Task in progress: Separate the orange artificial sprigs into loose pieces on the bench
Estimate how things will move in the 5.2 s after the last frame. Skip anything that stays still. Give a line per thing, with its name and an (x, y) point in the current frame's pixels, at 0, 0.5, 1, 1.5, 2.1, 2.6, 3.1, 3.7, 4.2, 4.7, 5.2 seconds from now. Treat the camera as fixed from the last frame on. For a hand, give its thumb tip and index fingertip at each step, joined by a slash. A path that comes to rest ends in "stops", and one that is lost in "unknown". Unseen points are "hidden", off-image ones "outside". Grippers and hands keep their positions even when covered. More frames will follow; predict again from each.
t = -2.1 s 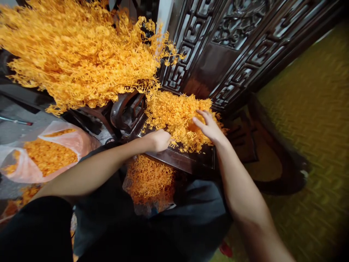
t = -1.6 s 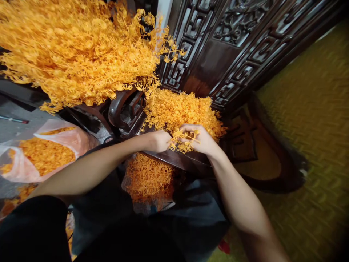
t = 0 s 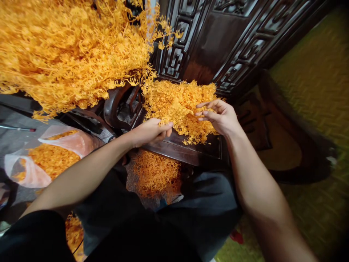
orange artificial sprig: (177, 116) (181, 118) (191, 128) (188, 139) (182, 140) (187, 135) (190, 124) (186, 129) (189, 127) (183, 146) (178, 134)
left hand: (175, 123)/(168, 136) (188, 121)/(183, 127) (195, 138)/(188, 137) (185, 153)/(178, 157) (176, 155)/(167, 158) (179, 140)/(171, 145) (185, 131)/(178, 141) (186, 136)/(176, 144) (194, 136)/(180, 143) (186, 157)/(172, 163) (183, 151)/(170, 156)
right hand: (203, 113)/(208, 108) (188, 117)/(191, 112) unknown

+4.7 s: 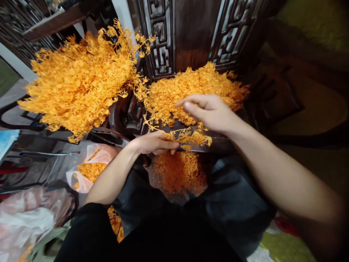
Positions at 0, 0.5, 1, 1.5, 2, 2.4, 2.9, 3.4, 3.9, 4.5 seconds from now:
orange artificial sprig: (177, 135) (168, 126) (162, 121) (163, 121) (160, 114) (163, 114) (165, 107) (169, 115) (170, 119) (158, 118)
left hand: (181, 145)/(172, 153) (177, 139)/(168, 147) (167, 130)/(163, 140) (165, 130)/(160, 140) (165, 124)/(161, 136) (172, 123)/(165, 134) (177, 115)/(168, 126) (177, 122)/(169, 134) (182, 127)/(171, 138) (163, 125)/(157, 138)
right hand: (183, 105)/(177, 109) (179, 108)/(183, 112) (186, 96)/(185, 102) (198, 84)/(204, 94) (185, 100)/(188, 100) (184, 97)/(189, 100) (199, 81)/(204, 85) (202, 88)/(197, 99) (185, 115)/(194, 114) (193, 99)/(199, 99)

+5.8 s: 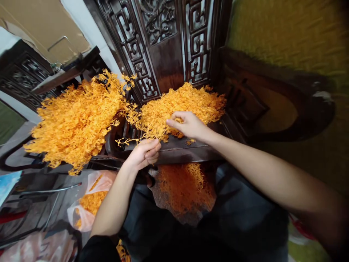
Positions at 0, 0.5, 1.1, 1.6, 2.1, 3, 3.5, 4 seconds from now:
orange artificial sprig: (147, 135) (152, 135) (144, 136) (148, 135) (143, 141) (141, 145) (146, 143) (130, 146)
left hand: (160, 139)/(154, 152) (167, 134)/(161, 144) (159, 136)/(153, 150) (162, 136)/(159, 148) (163, 139)/(161, 151) (156, 149)/(152, 160) (160, 147)/(158, 158) (147, 148)/(142, 159)

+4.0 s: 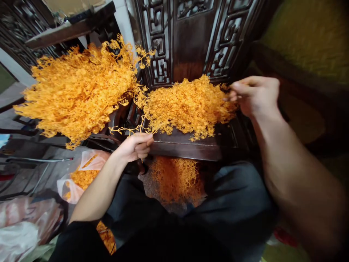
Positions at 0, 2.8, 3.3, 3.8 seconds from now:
orange artificial sprig: (137, 129) (179, 170) hidden hidden
left hand: (155, 135)/(148, 145) (185, 180)/(177, 169) (202, 195)/(204, 180) unknown
right hand: (222, 87)/(217, 94) (223, 125)/(223, 109) (212, 149)/(212, 140) (208, 136)/(210, 127)

